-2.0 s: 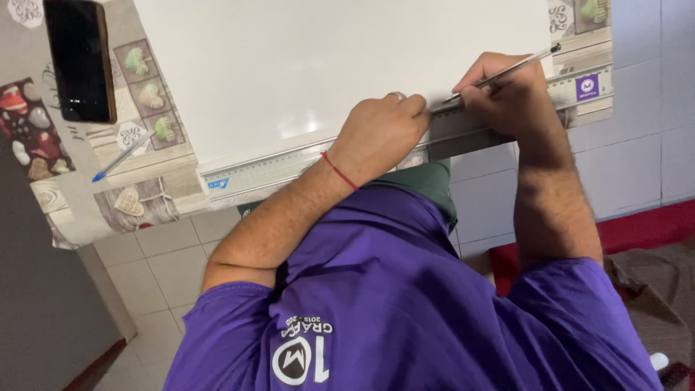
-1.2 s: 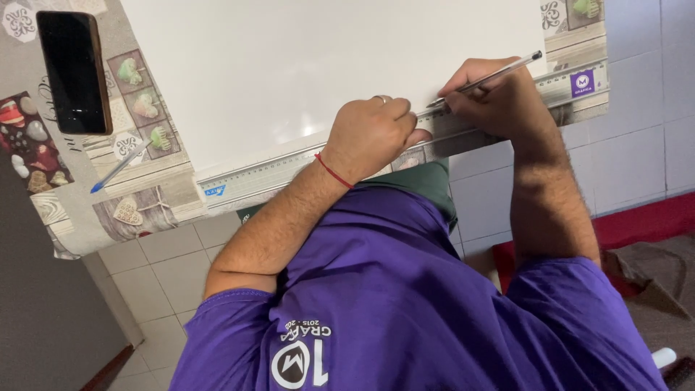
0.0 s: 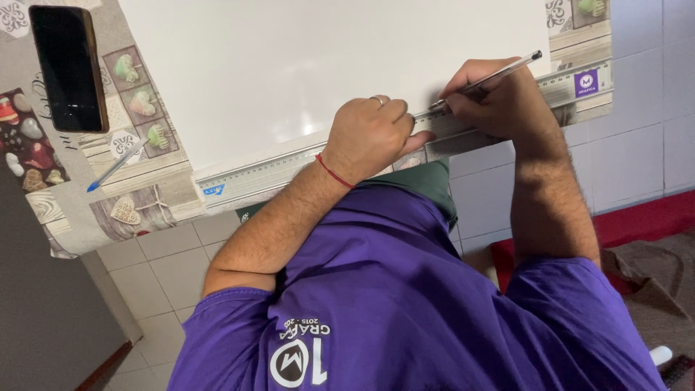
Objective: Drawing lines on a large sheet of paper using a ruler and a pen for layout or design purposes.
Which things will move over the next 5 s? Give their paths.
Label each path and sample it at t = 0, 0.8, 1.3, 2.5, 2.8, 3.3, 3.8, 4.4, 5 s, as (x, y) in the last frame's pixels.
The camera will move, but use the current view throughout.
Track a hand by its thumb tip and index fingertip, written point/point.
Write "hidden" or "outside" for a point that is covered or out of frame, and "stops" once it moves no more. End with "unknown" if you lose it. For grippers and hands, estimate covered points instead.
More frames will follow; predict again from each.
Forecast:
clear ballpoint pen with black end: (484, 80) (484, 82) (508, 72) (538, 66) (520, 71) (515, 72) (533, 68) stops
left hand: (432, 136)/(395, 134) (434, 135)/(394, 135) (433, 132)/(425, 109) (437, 132)/(423, 117) (435, 130)/(436, 109) stops
right hand: (452, 98)/(448, 101) (449, 99)/(446, 100) (469, 88)/(465, 91) (493, 78)/(490, 81) (481, 86)/(476, 90) (478, 89)/(474, 91) (491, 78)/(486, 82) (495, 82)/(487, 87) (493, 84)/(486, 85)

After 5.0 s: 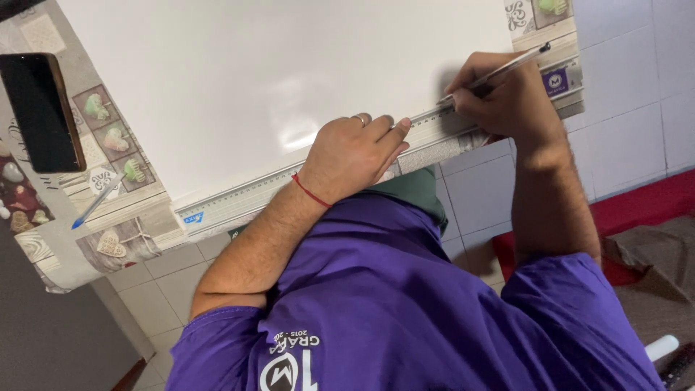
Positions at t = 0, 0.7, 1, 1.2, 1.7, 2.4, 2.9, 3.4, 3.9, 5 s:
clear ballpoint pen with black end: (494, 74) (510, 70) (508, 69) (509, 68) (532, 65) (528, 63) (537, 57) (554, 51) (547, 55) (566, 43)
long silver ruler: (383, 149) (379, 150) (381, 151) (381, 149) (371, 160) (370, 158) (367, 156) (365, 152) (366, 156) (372, 154)
left hand: (406, 143)/(405, 124) (405, 144)/(404, 123) (405, 143)/(405, 124) (406, 142)/(406, 124) (403, 147)/(403, 130) (404, 147)/(400, 131) (405, 147)/(400, 131) (450, 144)/(451, 116) (472, 169)/(448, 133) (460, 167)/(462, 105)
right hand: (461, 91)/(454, 94) (478, 86)/(469, 89) (477, 84)/(467, 91) (475, 86)/(468, 88) (490, 84)/(486, 82) (485, 79)/(482, 81) (494, 71)/(489, 71) (501, 68)/(501, 66) (497, 70)/(497, 70) (522, 61)/(519, 64)

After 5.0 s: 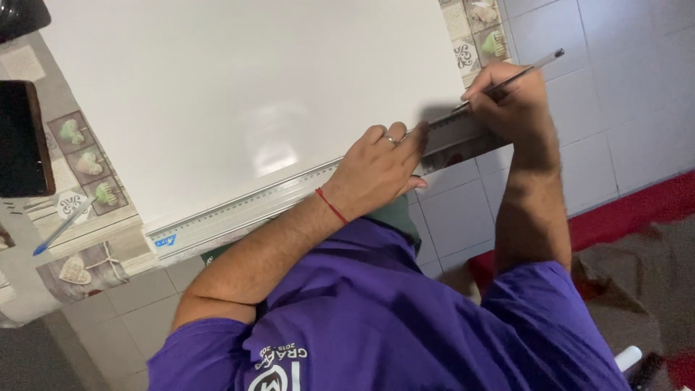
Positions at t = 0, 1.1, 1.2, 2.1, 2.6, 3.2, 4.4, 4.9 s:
clear ballpoint pen with black end: (507, 80) (531, 70) (530, 71) (522, 76) (519, 76) (528, 73) (398, 113) (315, 217)
long silver ruler: (343, 176) (345, 177) (343, 176) (344, 177) (343, 177) (342, 177) (319, 205) (319, 205)
left hand: (425, 187)/(422, 131) (426, 188)/(422, 133) (425, 188)/(424, 134) (427, 187)/(424, 135) (427, 188)/(424, 134) (427, 188)/(423, 134) (377, 206)/(377, 159) (299, 187)/(280, 157)
right hand: (472, 94)/(470, 97) (494, 81)/(489, 86) (493, 86)/(489, 89) (490, 93)/(483, 94) (484, 93)/(482, 93) (493, 90)/(487, 92) (414, 96)/(394, 79) outside

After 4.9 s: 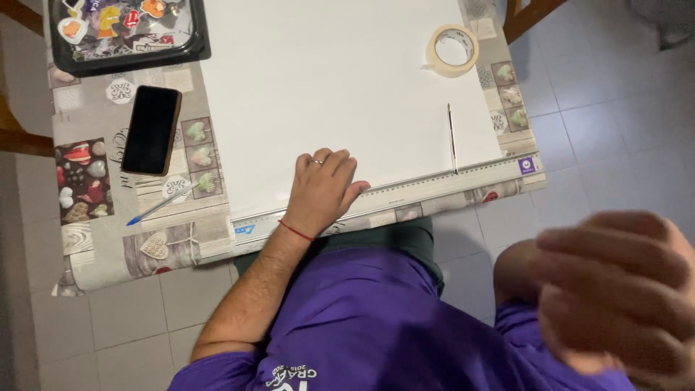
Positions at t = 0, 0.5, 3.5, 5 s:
clear ballpoint pen with black end: (452, 138) (452, 138) (452, 138) (489, 105)
right hand: (528, 321)/(538, 303) (497, 215)/(509, 240) (530, 245)/(526, 221) (497, 109)/(496, 98)

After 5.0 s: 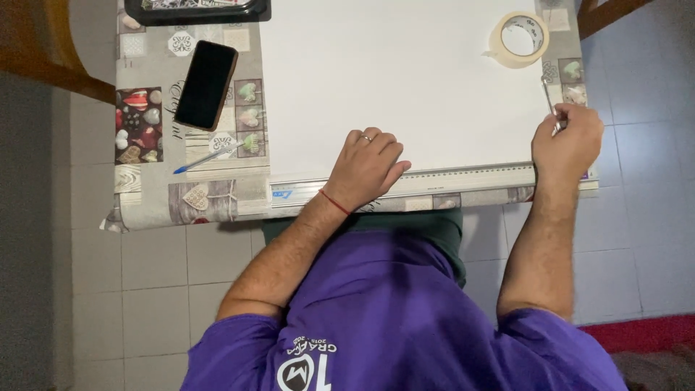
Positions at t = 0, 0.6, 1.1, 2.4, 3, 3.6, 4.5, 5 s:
long silver ruler: (432, 182) (432, 182) (432, 182) (432, 182) (432, 182) (432, 182) (432, 184) (432, 202)
roll of masking tape: (519, 39) (519, 39) (519, 39) (519, 39) (519, 39) (557, 19) hidden hidden
left hand: (407, 162)/(394, 153) (405, 160)/(393, 153) (404, 160)/(390, 156) (406, 160)/(393, 155) (406, 161)/(394, 155) (407, 162)/(395, 156) (397, 179)/(381, 181) (356, 215)/(357, 214)
right hand: (557, 119)/(558, 107) (551, 120)/(557, 109) (550, 120)/(555, 108) (566, 123)/(561, 112) (539, 77)/(543, 56) (563, 31)/(565, 30) (483, 204)/(487, 188) (487, 210)/(485, 214)

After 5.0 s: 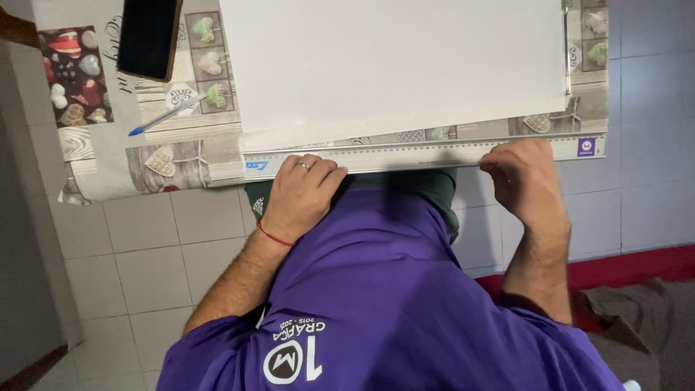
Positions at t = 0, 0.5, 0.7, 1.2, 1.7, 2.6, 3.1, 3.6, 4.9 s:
left hand: (341, 173)/(342, 172) (329, 172)/(336, 177) stops
right hand: (484, 161)/(483, 166) (476, 168)/(481, 160) (466, 174)/(474, 149) (472, 250)/(475, 221) (452, 301)/(440, 265) (421, 175)/(423, 142) (421, 173)/(424, 143) (424, 173)/(425, 142) (426, 169)/(425, 143)

